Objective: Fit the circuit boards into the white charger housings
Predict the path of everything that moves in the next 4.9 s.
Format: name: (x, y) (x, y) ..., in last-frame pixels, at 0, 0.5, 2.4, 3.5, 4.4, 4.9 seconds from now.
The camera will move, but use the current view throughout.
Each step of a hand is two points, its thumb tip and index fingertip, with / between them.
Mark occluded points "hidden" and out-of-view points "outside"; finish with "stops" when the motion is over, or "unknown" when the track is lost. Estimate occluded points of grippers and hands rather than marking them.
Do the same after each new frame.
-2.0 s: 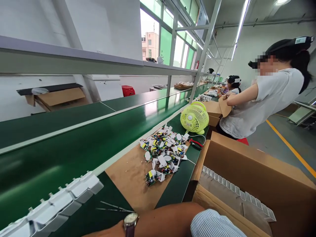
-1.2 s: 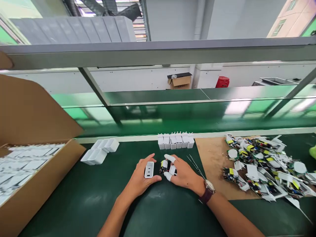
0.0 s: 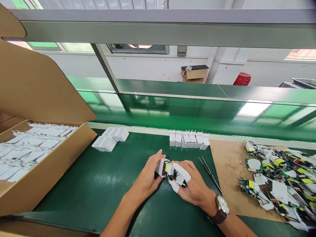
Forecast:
white charger housing: (161, 167) (161, 168) (166, 168) (173, 168) (175, 170) (174, 168)
circuit board with plug cap: (171, 172) (171, 170) (163, 162) (166, 171) (167, 168) (166, 168)
left hand: (161, 171)/(164, 153) (163, 172)/(162, 152) (163, 169)/(157, 146) (171, 185)/(157, 151) (166, 171)/(158, 151) (166, 171)/(159, 151)

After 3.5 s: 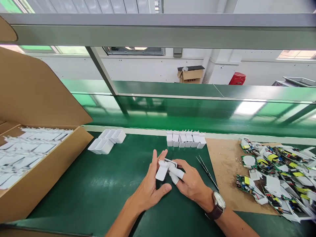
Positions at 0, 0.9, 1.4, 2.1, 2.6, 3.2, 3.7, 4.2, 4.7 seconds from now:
white charger housing: (170, 167) (172, 170) (171, 167) (170, 169) (170, 169) (173, 167) (172, 172) (173, 171) (163, 141)
circuit board with plug cap: (163, 170) (164, 168) (164, 167) hidden hidden (171, 166) (171, 170) (171, 169) (163, 139)
left hand: (168, 184)/(154, 151) (164, 171)/(155, 151) (164, 171)/(156, 151) (169, 177)/(157, 156) (170, 178)/(158, 156) (168, 174)/(173, 170) (174, 177)/(172, 173) (176, 178)/(172, 175) (167, 143)/(161, 138)
right hand: (177, 174)/(169, 167) (174, 174)/(168, 167) (174, 173)/(171, 165) (175, 166)/(167, 167) (175, 167)/(167, 168) (173, 174)/(174, 156) (171, 185)/(171, 155) (171, 186)/(170, 155) (171, 182)/(169, 159)

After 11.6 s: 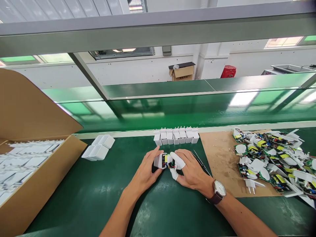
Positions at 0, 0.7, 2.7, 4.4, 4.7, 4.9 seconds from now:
white charger housing: (159, 161) (160, 161) (166, 166) hidden (172, 163) (172, 163)
circuit board with plug cap: (168, 161) (169, 162) (162, 156) hidden (164, 155) (165, 156)
left hand: (160, 166)/(161, 148) (160, 165)/(160, 148) (160, 161)/(153, 145) unknown
right hand: (176, 167)/(169, 153) (176, 168)/(169, 155) (167, 173)/(165, 162) unknown

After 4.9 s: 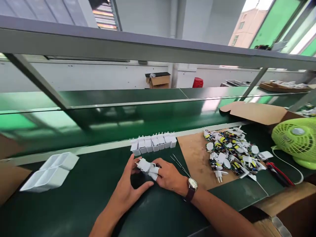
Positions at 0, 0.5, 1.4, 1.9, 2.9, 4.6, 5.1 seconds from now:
white charger housing: (152, 171) (151, 169) (149, 171) (148, 170) (148, 171) (129, 150) (129, 150)
white charger housing: (68, 161) (68, 161) (68, 161) (68, 161) (68, 161) hidden (89, 155)
left hand: (148, 178)/(132, 154) (149, 181)/(131, 154) (150, 178)/(133, 159) (148, 178)/(150, 167) (147, 184)/(141, 157) (103, 150)/(101, 147) (106, 157)/(103, 154)
right hand: (154, 175)/(151, 172) (152, 173)/(148, 166) (150, 165)/(144, 169) (151, 166)/(147, 170) (148, 183)/(153, 154) (153, 178)/(149, 160) (152, 183)/(148, 162)

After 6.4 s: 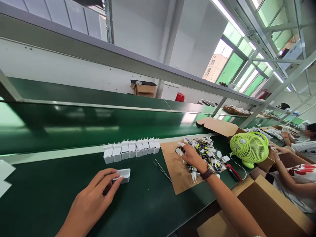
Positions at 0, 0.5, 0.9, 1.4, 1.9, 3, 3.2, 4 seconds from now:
white charger housing: (122, 176) (108, 176) (108, 173) (109, 170) (114, 176) (115, 177) (120, 176) (117, 176)
circuit board with plug cap: (181, 152) (131, 185) (129, 187) (130, 185) (131, 183) (133, 175) (135, 172) (130, 173)
left hand: (119, 180)/(119, 176) (111, 176)/(106, 183) (118, 178)/(112, 167) (124, 172)/(118, 162) (127, 173)/(117, 159) (105, 179)/(117, 168) (115, 184)/(122, 166) (118, 184)/(116, 162)
right hand: (184, 154)/(178, 146) (136, 194)/(128, 176) (134, 192)/(126, 180) unknown

